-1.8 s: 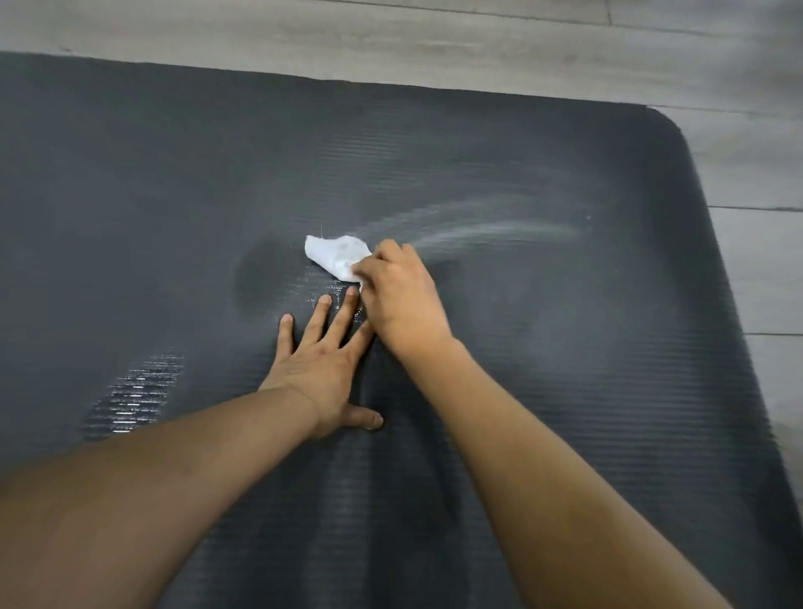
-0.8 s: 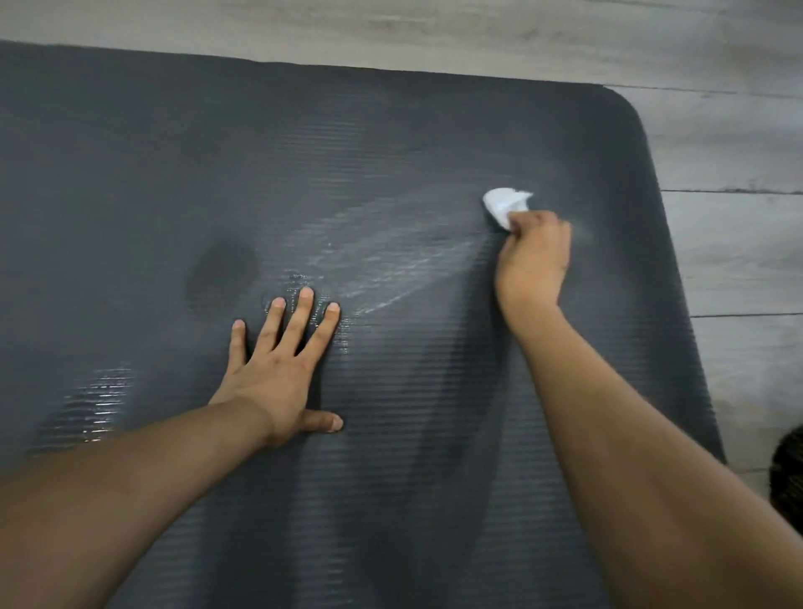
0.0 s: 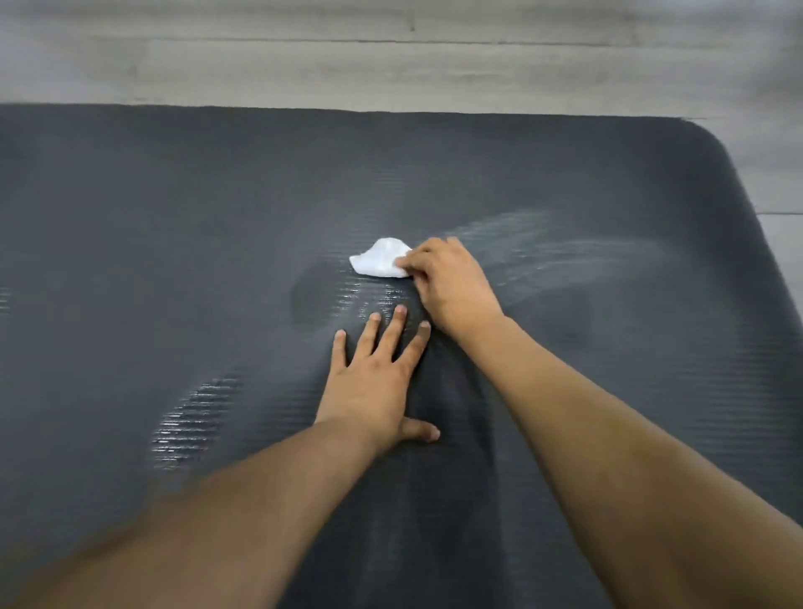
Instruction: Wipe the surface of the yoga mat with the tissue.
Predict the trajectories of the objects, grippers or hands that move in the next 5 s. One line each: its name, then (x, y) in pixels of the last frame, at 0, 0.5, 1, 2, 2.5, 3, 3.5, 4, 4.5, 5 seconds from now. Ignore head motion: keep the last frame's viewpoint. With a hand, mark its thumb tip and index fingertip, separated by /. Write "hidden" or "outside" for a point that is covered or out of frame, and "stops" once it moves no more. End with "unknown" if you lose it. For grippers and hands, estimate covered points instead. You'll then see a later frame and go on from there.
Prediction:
white tissue: (381, 259) (508, 290) (436, 304) (524, 293) (423, 329) (411, 324) (503, 325) (660, 341) (471, 360) (382, 424)
left hand: (438, 425)/(421, 326) (390, 504)/(356, 398) (392, 497)/(359, 396) (439, 469)/(415, 375) (440, 460)/(427, 351) (440, 458)/(426, 351) (440, 465)/(423, 362) (406, 598)/(382, 432) stops
right hand: (419, 270)/(400, 264) (542, 315)/(526, 312) (488, 324)/(474, 318) (578, 323)/(564, 317) (472, 335)/(458, 331) (467, 348)/(454, 342) (538, 361)/(520, 346) (685, 371)/(668, 354) (515, 394)/(505, 386) (446, 455)/(433, 446)

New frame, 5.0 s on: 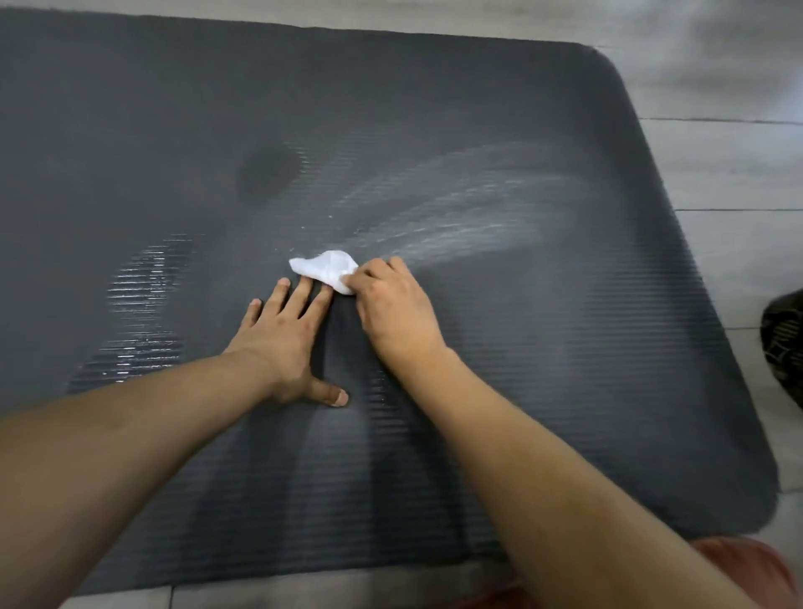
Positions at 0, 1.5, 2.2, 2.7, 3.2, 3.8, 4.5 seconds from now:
white tissue: (326, 269) (498, 340) (383, 421) (302, 330) (535, 249) (567, 327) (486, 362)
left hand: (352, 397)/(327, 272) (332, 531)/(320, 373) (333, 535)/(318, 370) (336, 531)/(317, 369) (340, 537)/(321, 369) (340, 545)/(324, 368) (349, 426)/(325, 370)
right hand: (383, 294)/(372, 289) (540, 365)/(527, 353) (417, 459)/(409, 457) (358, 363)/(347, 356) (544, 292)/(532, 282) (570, 359)/(554, 345) (514, 389)/(502, 380)

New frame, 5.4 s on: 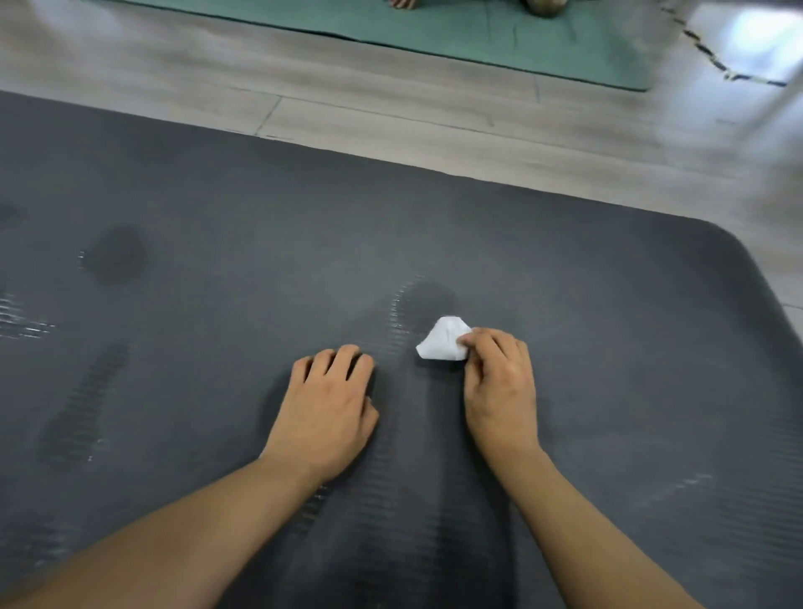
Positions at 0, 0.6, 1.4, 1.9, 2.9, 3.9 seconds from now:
white tissue: (443, 339) (468, 306) (503, 192) (412, 175) (433, 181) (514, 211)
left hand: (362, 398)/(362, 377) (369, 269)/(370, 240) stops
right hand: (481, 353)/(469, 340) (489, 337)/(481, 312) (514, 198)/(515, 212) (428, 187)/(418, 183) (433, 200)/(420, 195) (517, 230)/(507, 222)

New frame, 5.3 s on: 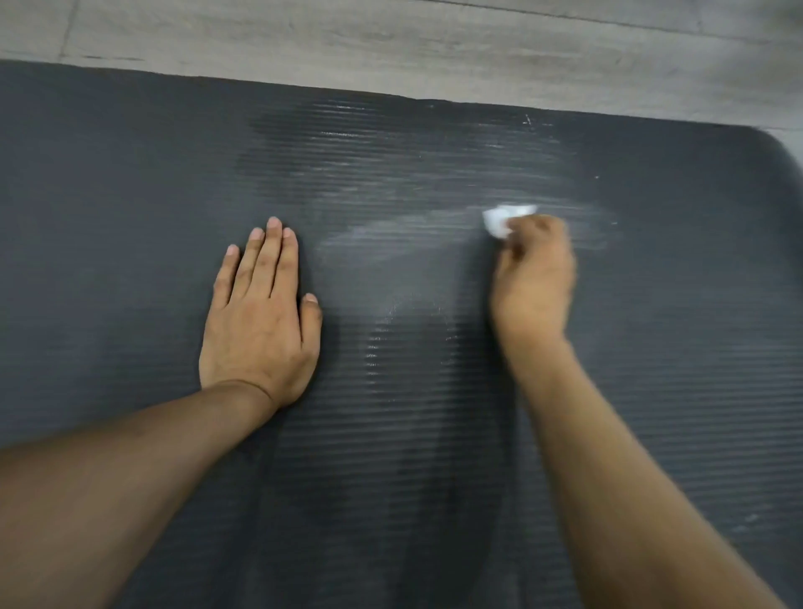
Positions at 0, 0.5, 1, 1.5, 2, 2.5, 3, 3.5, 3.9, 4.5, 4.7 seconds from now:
white tissue: (506, 220) (587, 239) (547, 270) (451, 326) (505, 271) (618, 164) (609, 120) (670, 236) (464, 354) (589, 336) (590, 337)
left hand: (303, 291)/(279, 231) (301, 292)/(279, 231) (301, 291)/(281, 232) (303, 291)/(281, 231) (342, 303)/(353, 254) (339, 304)/(352, 254) (338, 304)/(352, 255) (339, 299)/(353, 251) (339, 299)/(353, 253) outside/(349, 516) outside/(347, 540)
right hand: (516, 246)/(506, 233) (584, 268)/(574, 252) (568, 296)/(556, 282) (510, 343)/(497, 319) (537, 298)/(521, 278) (638, 183)/(622, 176) (638, 144)/(621, 147) (663, 264)/(653, 247) (529, 378)/(508, 354) (607, 367)/(595, 340) (609, 372)/(596, 345)

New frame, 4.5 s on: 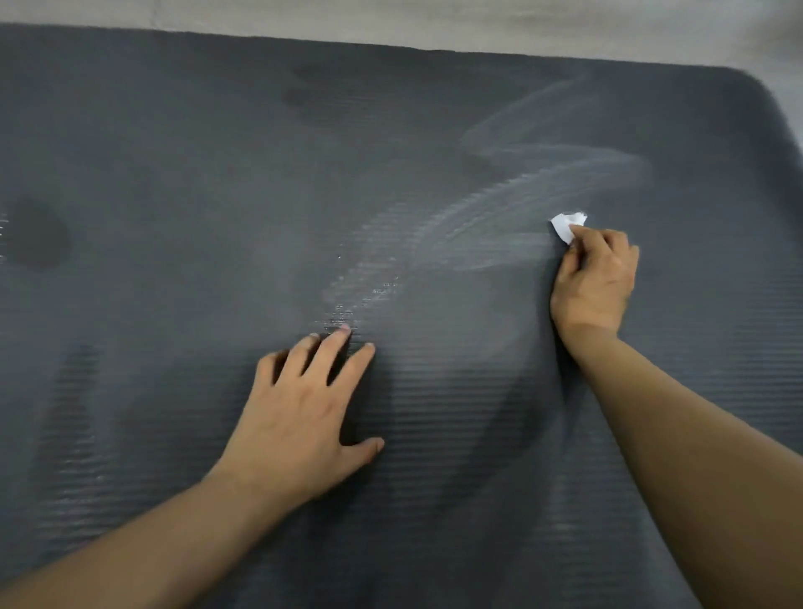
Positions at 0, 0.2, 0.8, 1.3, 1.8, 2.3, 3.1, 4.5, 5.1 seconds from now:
white tissue: (567, 226) (568, 226) (501, 220) (476, 252) (257, 393) (345, 383) outside (522, 400) (571, 240)
left hand: (384, 446)/(368, 341) (370, 496)/(367, 347) (361, 495)/(369, 348) (364, 497)/(360, 358) outside/(217, 449) outside/(217, 448) outside/(223, 448) (291, 492)/(252, 428) (406, 404)/(393, 318)
right hand: (582, 249)/(573, 231) (583, 252)/(574, 235) (518, 246)/(501, 240) (495, 280)/(481, 270) (332, 396)/(322, 394) (380, 408)/(367, 400) outside (540, 433)/(527, 413) (598, 262)/(575, 255)

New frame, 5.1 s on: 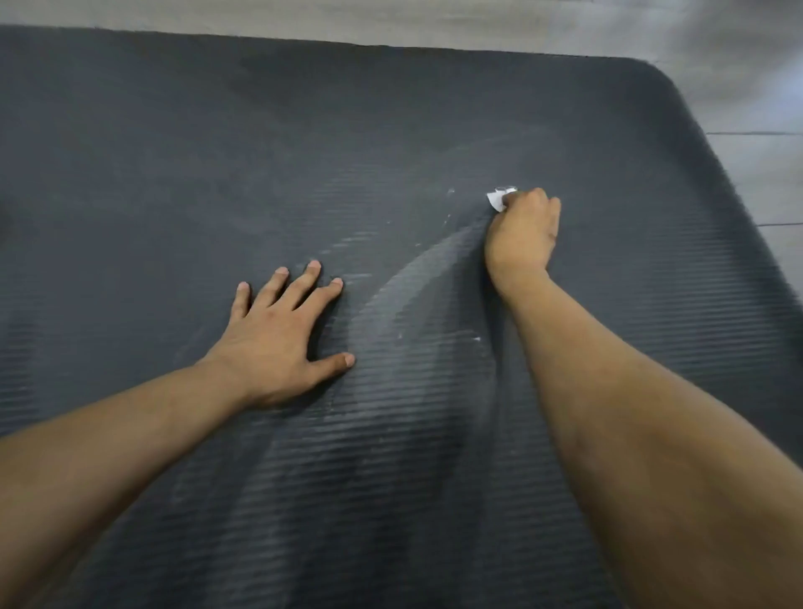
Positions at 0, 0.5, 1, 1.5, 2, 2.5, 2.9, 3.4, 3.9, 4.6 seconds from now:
white tissue: (501, 197) (527, 188) (506, 330) (175, 501) (153, 298) (241, 102) (206, 31) (310, 32) (194, 49) (276, 49)
left hand: (353, 349)/(339, 272) (357, 348)/(337, 270) (268, 429)/(276, 332) (17, 468)/(39, 388) (81, 305)/(102, 260) (149, 170)/(148, 127) (152, 178)/(154, 137) (153, 178)/(153, 133) (156, 182)/(155, 138) outside
right hand: (525, 213)/(506, 212) (540, 214)/(524, 211) (532, 372)/(514, 349) (168, 561)/(154, 539) (168, 325)/(159, 307) (253, 107)/(247, 96) (196, 37)/(198, 41) (321, 47)/(321, 50) (226, 69)/(218, 63) (287, 66)/(286, 57)

